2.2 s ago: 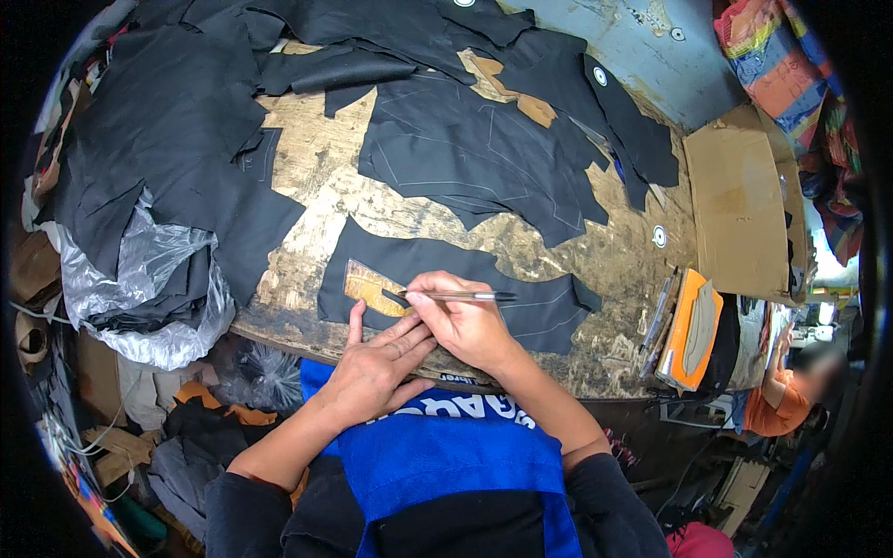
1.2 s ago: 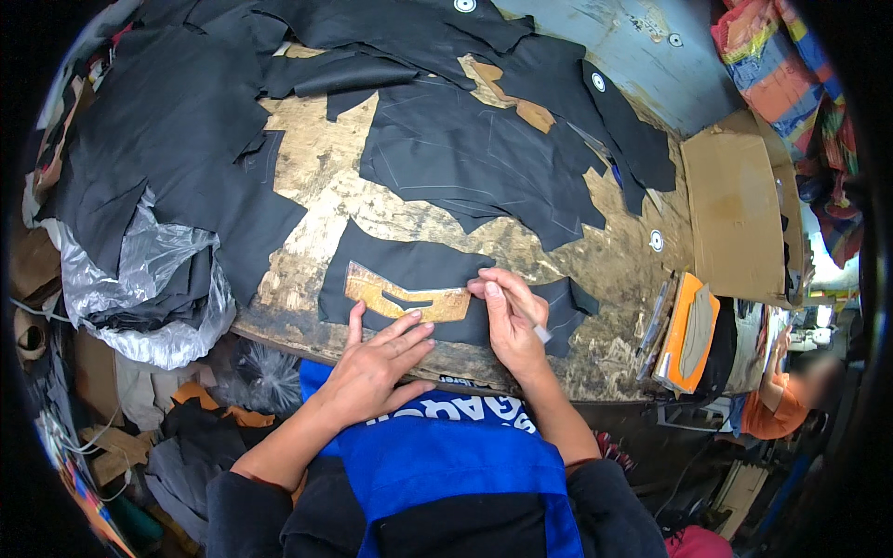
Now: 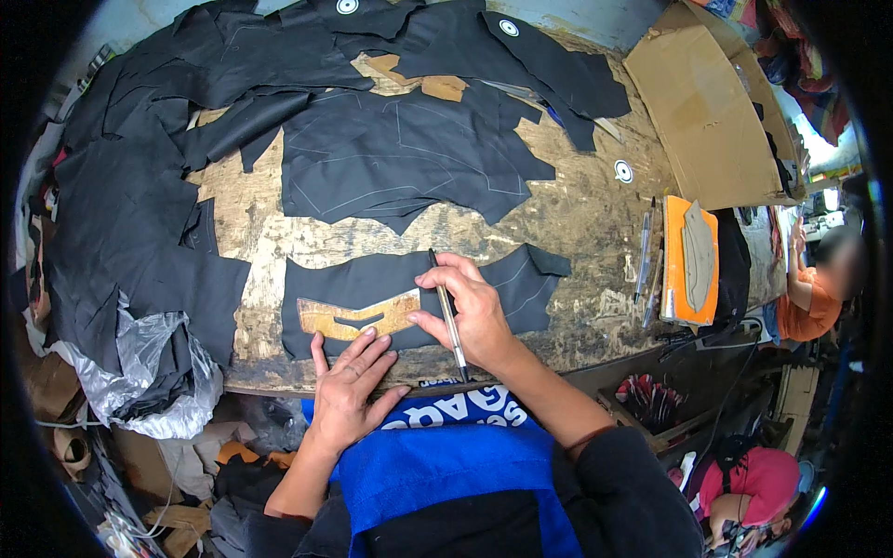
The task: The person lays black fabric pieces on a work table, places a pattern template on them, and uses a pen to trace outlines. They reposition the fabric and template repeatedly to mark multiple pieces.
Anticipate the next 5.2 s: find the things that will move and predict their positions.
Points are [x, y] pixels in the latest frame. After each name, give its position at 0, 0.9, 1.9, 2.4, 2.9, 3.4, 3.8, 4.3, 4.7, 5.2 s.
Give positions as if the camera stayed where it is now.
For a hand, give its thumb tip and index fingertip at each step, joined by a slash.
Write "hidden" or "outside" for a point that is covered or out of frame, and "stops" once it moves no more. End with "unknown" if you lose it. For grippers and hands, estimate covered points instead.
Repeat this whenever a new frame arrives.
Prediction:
clear pen with black tip: [448, 315] [405, 320] [410, 318] [408, 298] [464, 355] [573, 280] [569, 295] [628, 262] [703, 286] [702, 299]
curved tan template with slot: hidden [290, 334] [286, 339] [284, 339] [303, 353] [525, 245] [557, 258] stops
long black fabric strip: [419, 283] [419, 283] [419, 283] [419, 283] [419, 283] [433, 297] [410, 310] [380, 309] [386, 323] [393, 339]
right hand: [413, 316]/[425, 283] [361, 322]/[361, 309] [373, 326]/[376, 319] [377, 313]/[380, 311] [430, 324]/[422, 312] [545, 255]/[585, 235] [537, 263]/[571, 247] [582, 230]/[604, 214] [668, 245]/[699, 232] [677, 263]/[700, 254]

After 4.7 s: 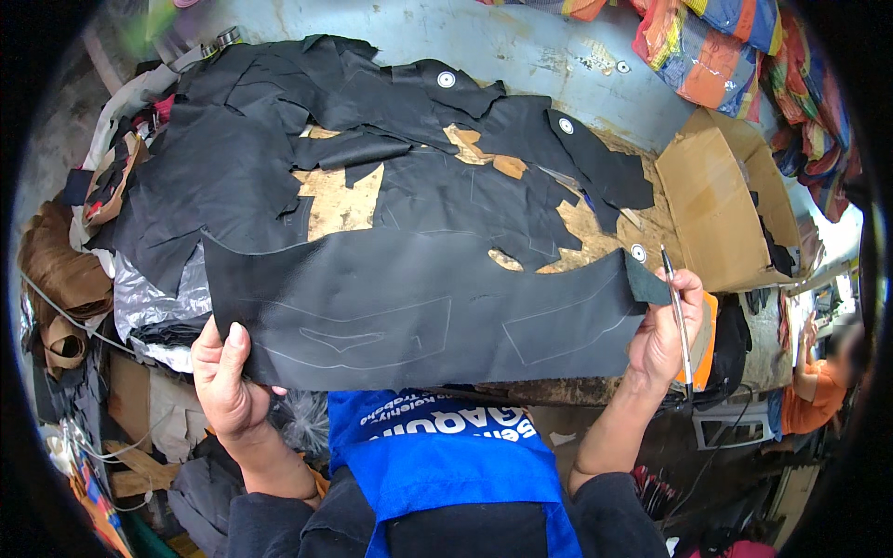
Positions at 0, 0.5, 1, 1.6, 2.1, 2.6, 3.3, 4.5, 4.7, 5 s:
clear pen with black tip: [677, 318] [678, 332] [664, 339] [613, 387] [595, 361] [524, 322] [552, 296] [535, 308] stops
long black fabric strip: [440, 314] [439, 330] [438, 339] [415, 317] [388, 312] [401, 319] [409, 290] [411, 325] stops
left hand: [233, 323]/[245, 292] [240, 340]/[253, 307] [215, 321]/[251, 284] [365, 304]/[340, 252] [354, 281]/[354, 257] [327, 252]/[359, 249] [400, 297]/[390, 243] [316, 272]/[359, 252] [327, 266]/[368, 249] [324, 275]/[360, 256]
right hand: [650, 286]/[675, 278] [658, 303]/[677, 298] [637, 313]/[655, 305] [586, 378]/[607, 366] [569, 396]/[564, 335] [440, 267]/[444, 259] [443, 264]/[452, 237] [434, 291]/[435, 244] [437, 286]/[435, 242] [439, 284]/[440, 242]

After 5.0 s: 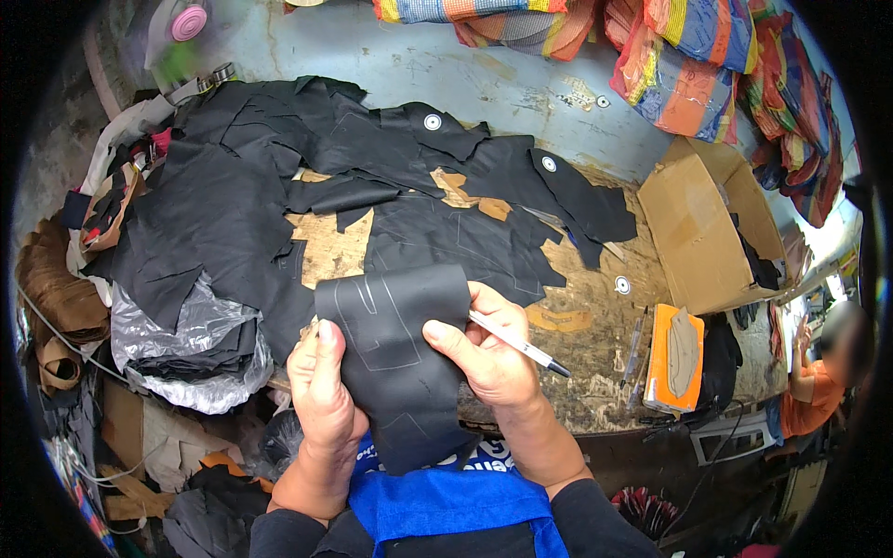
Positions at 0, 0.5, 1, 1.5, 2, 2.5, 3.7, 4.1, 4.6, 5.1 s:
clear pen with black tip: [518, 343] [518, 328] [520, 333] [509, 337] [570, 304] [567, 312] [581, 307] [836, 188] [779, 258] [799, 247]
long black fabric strip: [402, 365] [402, 354] [420, 342] [418, 296] [437, 277] [421, 276] [474, 298] [752, 192] [752, 261] hidden
left hand: [321, 322]/[353, 304] [348, 331]/[359, 305] [394, 367]/[361, 276] [435, 352]/[360, 281] [369, 303]/[351, 261] [360, 317]/[333, 274] [349, 332]/[334, 296] [365, 347]/[362, 315] [361, 344]/[361, 322] [364, 343]/[365, 324]
right hand: [427, 331]/[428, 291] [432, 321]/[427, 287] [432, 360]/[440, 282] [444, 313]/[444, 291] [512, 287]/[511, 265] [505, 295]/[521, 264] [572, 293]/[569, 279] [823, 180]/[824, 173] [777, 258]/[779, 260] [797, 252]/[799, 258]

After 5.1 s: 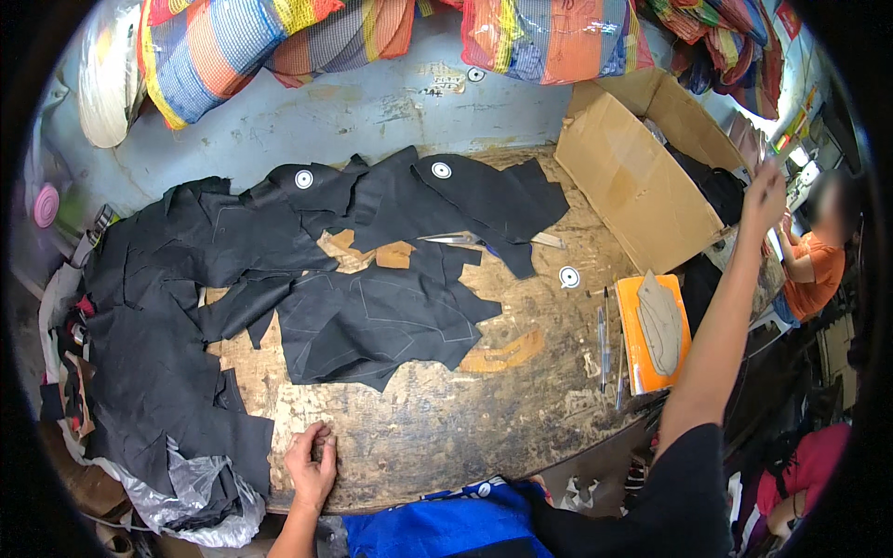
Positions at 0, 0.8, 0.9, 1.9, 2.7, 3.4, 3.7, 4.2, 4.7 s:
clear pen with black tip: [762, 156] [667, 332] [667, 331] [672, 338] [521, 380] [460, 377] [404, 357] [381, 472] [554, 267]
curved tan template with slot: [504, 356] [504, 356] [504, 356] [504, 356] [495, 379] [645, 347] stops
triangular black fabric piece: [366, 343] [366, 343] [366, 343] [366, 343] [345, 357] [365, 440] [370, 434] [436, 439] [436, 439]
black fabric piece with curved tail: hidden hidden hidden hidden hidden [356, 326] [354, 320] [346, 417] [347, 407]
grey cardboard template: [659, 324] [658, 306] [658, 305] [670, 296] [659, 320] stops
left hand: [328, 441]/[320, 426] [335, 436]/[324, 418] [333, 431]/[321, 414] [318, 360]/[294, 340] [288, 369]/[264, 342] [297, 471]/[302, 467] [299, 467]/[296, 446] [282, 443]/[277, 425] [272, 416]/[236, 382]
right hand: [762, 163]/[765, 167] [661, 314]/[681, 309] [661, 313]/[681, 308] [672, 313]/[687, 305] [507, 388]/[508, 363] [438, 364]/[435, 345] [388, 355]/[379, 342] [374, 469]/[365, 460] [558, 252]/[553, 233]

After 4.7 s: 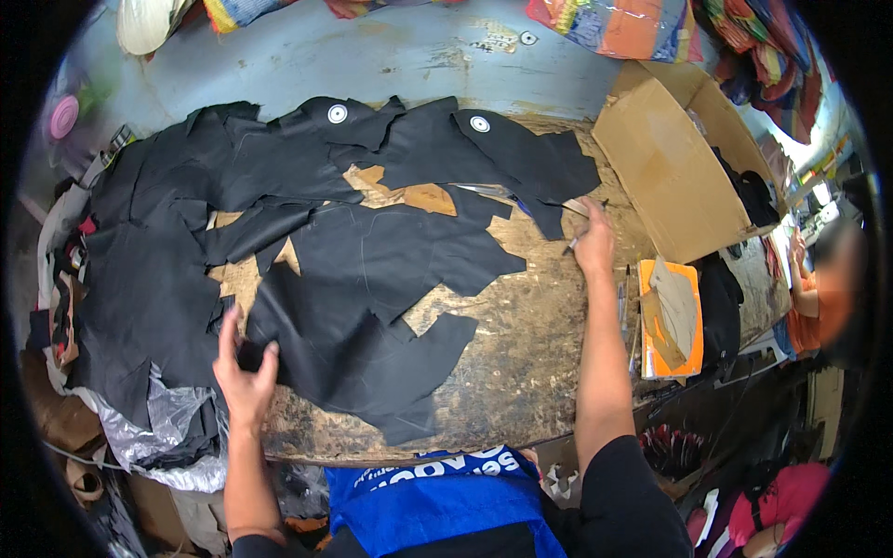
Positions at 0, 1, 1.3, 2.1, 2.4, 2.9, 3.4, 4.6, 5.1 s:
clear pen with black tip: [579, 237] [588, 356] [519, 403] [495, 387] [451, 401] [443, 410] [540, 377] [445, 430] [510, 406]
black fabric piece with curved tail: [349, 349] [371, 375] [360, 378] stops
straight tan template strip: [576, 208] [504, 321] [448, 417] [431, 419] [415, 418] [429, 417] [444, 416] [449, 413] [443, 418]
left hand: [268, 349]/[235, 306] [423, 470]/[418, 460] [449, 499]/[463, 472] [487, 490]/[471, 435] [485, 491]/[473, 439] [483, 489]/[472, 437] [496, 474]/[470, 430] [463, 362]/[460, 379] [482, 458]/[467, 411]
right hand: [585, 223]/[583, 204] [549, 325]/[546, 313] [491, 398]/[486, 390] [454, 404]/[449, 394] [416, 424]/[416, 416] [415, 414]/[416, 409] [502, 382]/[505, 381] [419, 433]/[421, 427] [489, 406]/[495, 408]

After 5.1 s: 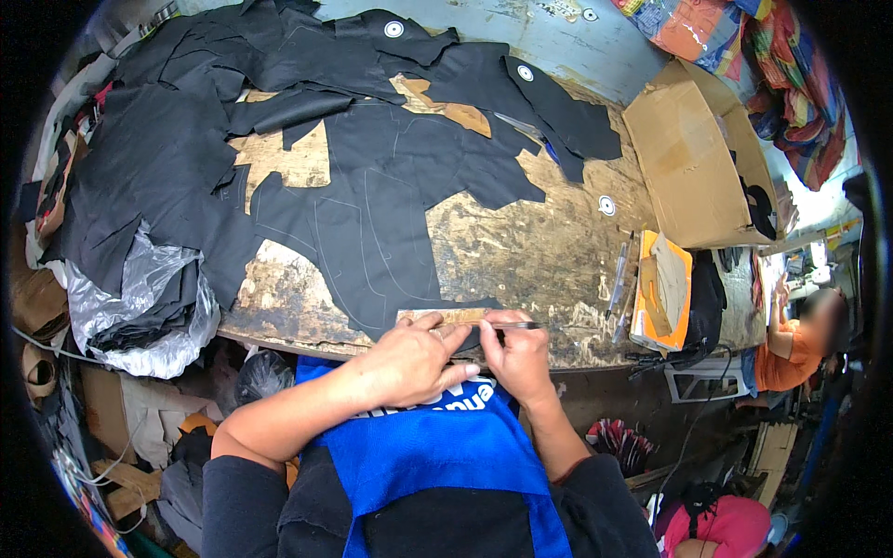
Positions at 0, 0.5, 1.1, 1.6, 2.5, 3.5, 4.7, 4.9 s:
clear pen with black tip: [508, 325] [462, 302] [535, 320] [558, 325] [537, 329] [487, 307] [653, 171] [459, 213]
black fabric piece with curved tail: [368, 257] [368, 257] [368, 257] [368, 257] [380, 252] [476, 226] hidden hidden
straight tan template strip: [445, 317] [421, 319] [443, 322] [428, 316] [331, 304] [335, 319] [336, 329] [336, 328]
left hand: [474, 371]/[464, 323] [464, 395]/[452, 341] [459, 405]/[452, 345] [445, 398]/[434, 334] [314, 321]/[310, 292] [320, 325]/[322, 318] [317, 330]/[320, 325] [317, 331]/[320, 326]
right hand: [488, 321]/[493, 325] [426, 309]/[427, 307] [501, 309]/[500, 310] [515, 315]/[515, 318] [499, 314]/[501, 313] [460, 309]/[464, 270] [636, 122]/[635, 120] [447, 215]/[445, 184]

